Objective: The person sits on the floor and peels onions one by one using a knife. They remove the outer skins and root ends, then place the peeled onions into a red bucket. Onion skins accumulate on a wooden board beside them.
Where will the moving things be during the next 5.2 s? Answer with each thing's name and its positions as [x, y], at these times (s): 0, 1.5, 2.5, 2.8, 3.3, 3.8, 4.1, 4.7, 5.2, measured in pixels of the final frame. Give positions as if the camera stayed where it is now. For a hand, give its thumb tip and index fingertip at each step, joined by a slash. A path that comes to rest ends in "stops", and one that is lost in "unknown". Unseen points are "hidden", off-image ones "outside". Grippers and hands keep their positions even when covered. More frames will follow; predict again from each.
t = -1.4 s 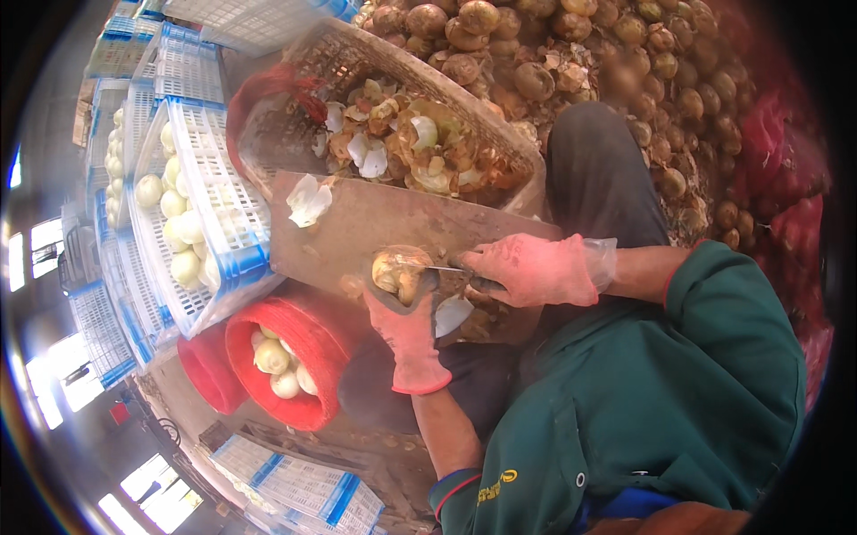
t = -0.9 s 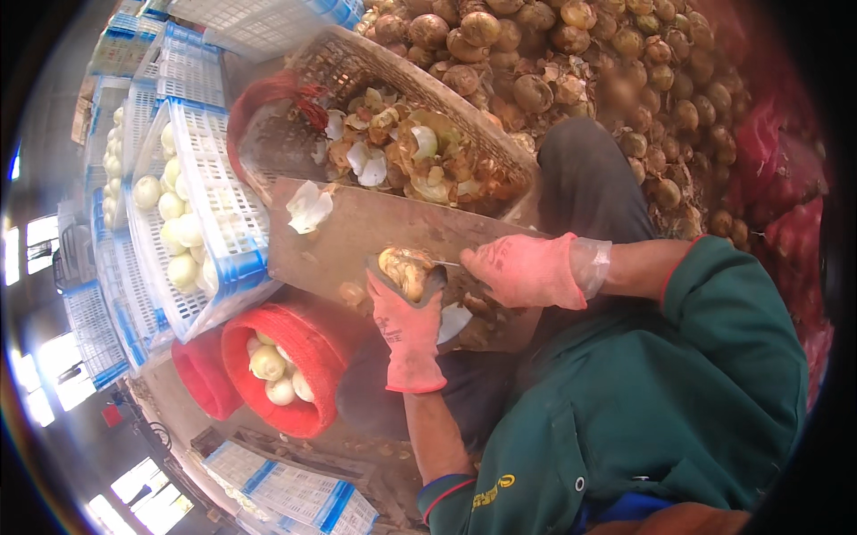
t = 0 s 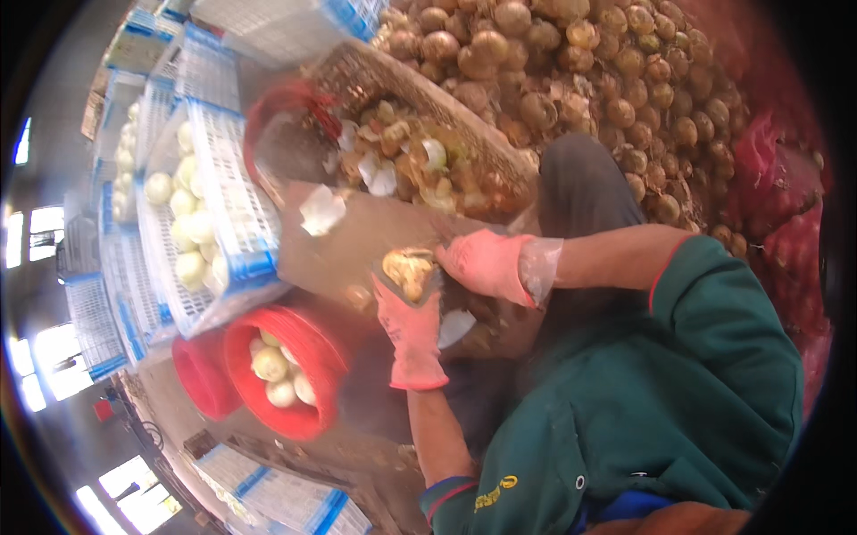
knife with black handle: [431, 254] [447, 234] [450, 259] [450, 251] [455, 240] [448, 236] [466, 236] [464, 204] [417, 241]
onion: [408, 272] [407, 280] [403, 263] [406, 261] [421, 261] [435, 260] [429, 266] [454, 266] [431, 267]
left hand: [439, 289]/[372, 270] [430, 298]/[388, 270] [404, 266]/[374, 254] [409, 263]/[375, 252] [433, 267]/[385, 249] [450, 286]/[400, 253] [451, 286]/[388, 260] [465, 294]/[421, 257] [455, 285]/[398, 252]
right hand: [480, 285]/[449, 260] [479, 267]/[468, 252] [503, 280]/[492, 255] [499, 275]/[487, 251] [496, 262]/[469, 232] [492, 252]/[457, 236] [511, 259]/[481, 233] [510, 220]/[478, 205] [460, 266]/[436, 240]

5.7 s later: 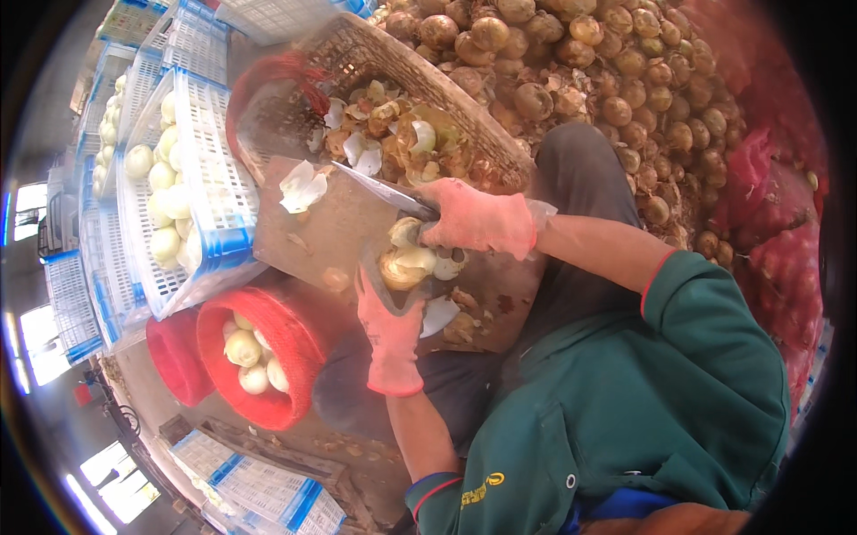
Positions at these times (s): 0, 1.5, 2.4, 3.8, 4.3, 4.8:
knife with black handle: [395, 198] [456, 259] [445, 229] [451, 276] [433, 268] [441, 258]
onion: [404, 267] [398, 261] [406, 253] [401, 297] stops
left hand: [428, 283]/[364, 244] [425, 281]/[369, 254] [433, 275]/[383, 244] [429, 316]/[366, 292] [426, 290]/[354, 280] [419, 295]/[355, 278]
right hand: [422, 238]/[415, 226] [520, 285]/[488, 247] [489, 237]/[468, 220] [501, 294]/[474, 277] [491, 287]/[478, 273] [486, 251]/[467, 246]

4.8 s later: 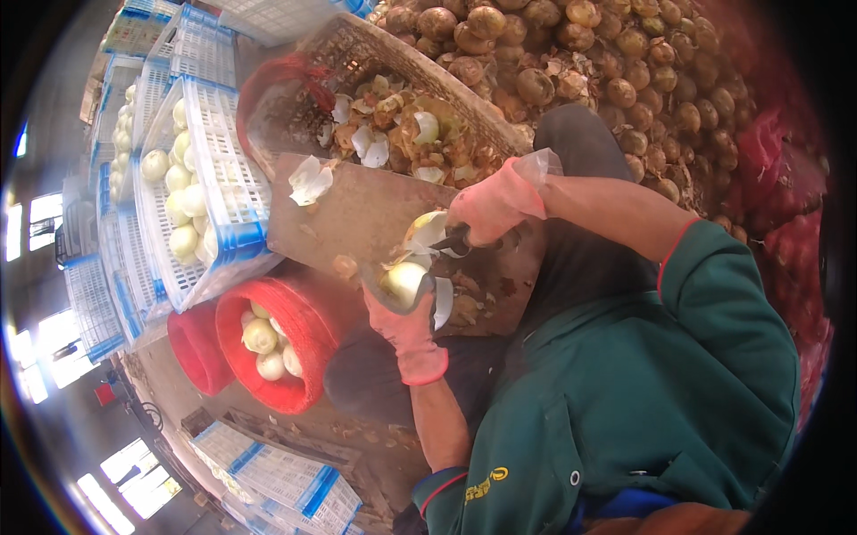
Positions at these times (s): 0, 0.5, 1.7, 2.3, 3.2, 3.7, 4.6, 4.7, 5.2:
knife with black handle: [445, 243] [450, 232] [412, 164] [406, 130] [411, 120] [367, 230] [422, 135] [426, 138] [414, 203]
onion: [403, 282] [398, 280] [430, 262] [404, 260] [388, 273] [420, 274] [401, 286] stops
left hand: [426, 280]/[364, 264] [393, 300]/[367, 253] [449, 281]/[381, 240] [409, 284]/[376, 236] [392, 300]/[366, 259] [456, 278]/[378, 251] [435, 304]/[363, 260] [439, 300]/[363, 260] [417, 330]/[353, 278]
right hand: [487, 235]/[471, 232] [480, 242]/[458, 240] [429, 204]/[426, 196] [410, 198]/[408, 172] [419, 201]/[428, 134] [453, 290]/[433, 248] [449, 183]/[443, 146] [450, 196]/[447, 160] [435, 260]/[420, 243]

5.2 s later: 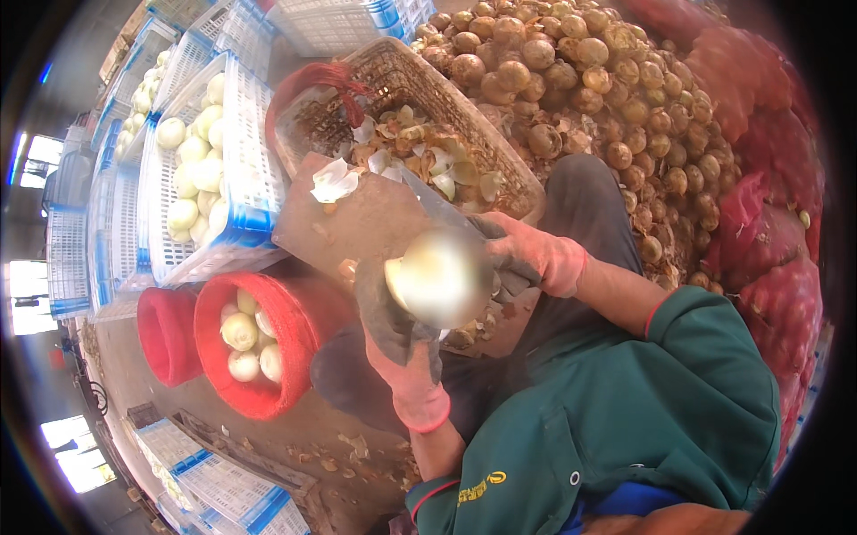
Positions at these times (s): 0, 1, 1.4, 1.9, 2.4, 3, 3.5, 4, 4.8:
knife with black handle: [445, 210] [425, 306] [440, 279] [430, 230] [443, 248] [441, 259] [473, 310] [482, 302] [466, 278]
onion: [430, 278] [394, 299] [396, 310] [412, 320] [434, 300] [433, 294] [440, 290] [452, 291] [439, 281]
left hand: [442, 319]/[372, 272] [389, 337]/[378, 283] [389, 345]/[379, 277] [412, 345]/[397, 289] [479, 308]/[400, 271] [474, 306]/[406, 270] [470, 302]/[420, 268] [478, 311]/[438, 273] [462, 299]/[430, 272]
right hand: [459, 262]/[440, 250] [486, 298]/[462, 276] [482, 278]/[463, 256] [482, 235]/[476, 225] [463, 291]/[444, 275] [467, 295]/[441, 272] [522, 303]/[498, 279] [535, 296]/[505, 274] [511, 277]/[493, 263]

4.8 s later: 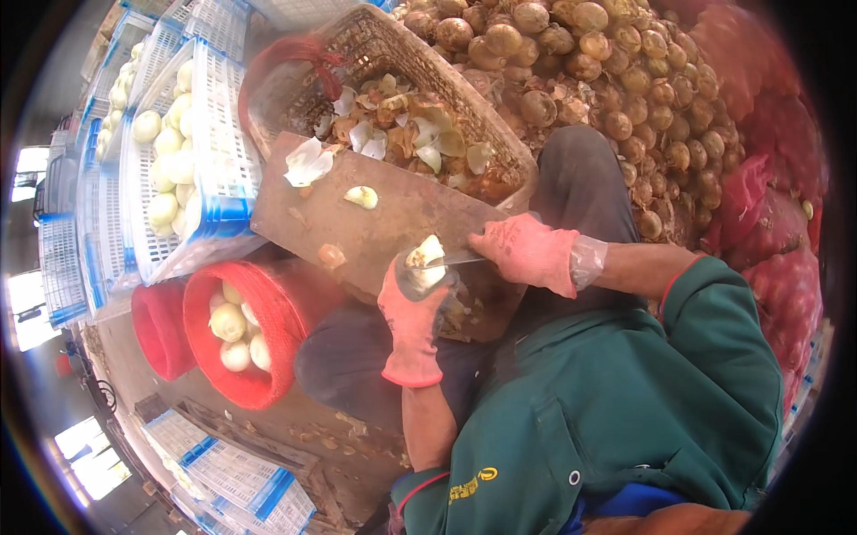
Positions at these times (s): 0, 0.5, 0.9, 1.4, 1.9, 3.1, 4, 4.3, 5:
knife with black handle: [453, 259] [449, 252] [441, 223] [439, 268] [430, 254] [414, 276] [432, 221] [420, 240] [492, 172]
onion: [424, 263] [420, 258] [417, 264] [426, 270] [420, 267] [399, 270] [425, 270] [450, 284] [329, 320]
left hand: [449, 281]/[415, 253] [441, 276]/[412, 250] [449, 277]/[404, 242] [455, 284]/[413, 249] [445, 281]/[406, 247] [413, 292]/[390, 252] [459, 280]/[406, 245] [474, 294]/[428, 251] [359, 325]/[303, 299]
right hand: [501, 258]/[481, 243] [492, 257]/[480, 240] [484, 252]/[474, 233] [489, 254]/[473, 240] [477, 244]/[464, 227] [469, 281]/[460, 256] [471, 248]/[456, 219] [460, 260]/[438, 232] [504, 207]/[494, 192]

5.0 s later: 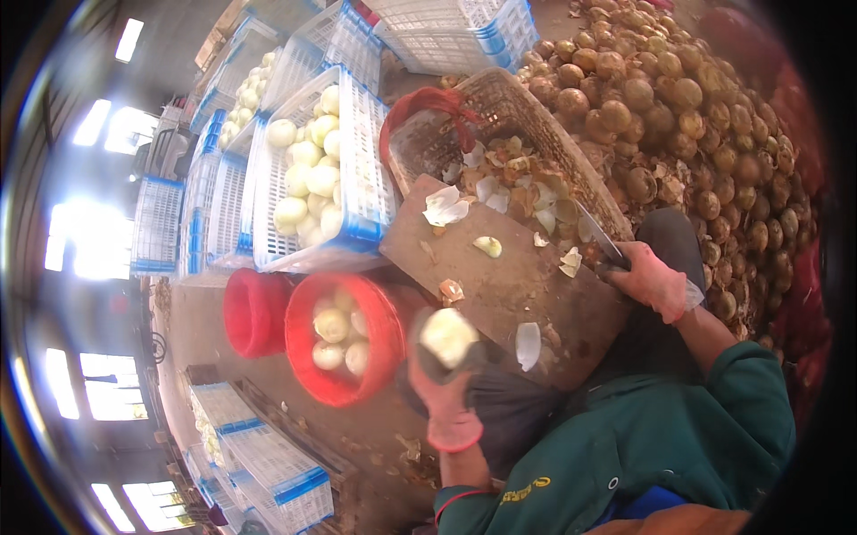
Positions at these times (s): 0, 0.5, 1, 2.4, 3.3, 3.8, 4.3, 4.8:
knife with black handle: [601, 238] [631, 223] [733, 277] [653, 244] [565, 330] [572, 292] [565, 291] [552, 287]
onion: hidden hidden [717, 276] [624, 178] [511, 288] [510, 284] [512, 283] [505, 286]
left hand: [473, 345]/[427, 315] [383, 315]/[344, 309] [560, 294]/[539, 252] [516, 291]/[495, 256] [530, 299]/[483, 267] [531, 300]/[489, 261] [528, 301]/[496, 254] [521, 302]/[496, 261]
right hand: [607, 270]/[600, 256] [638, 258]/[630, 239] [722, 282]/[719, 281] [669, 282]/[649, 264] [599, 356]/[593, 345] [610, 333]/[601, 297] [605, 321]/[596, 296] [600, 323]/[584, 301]

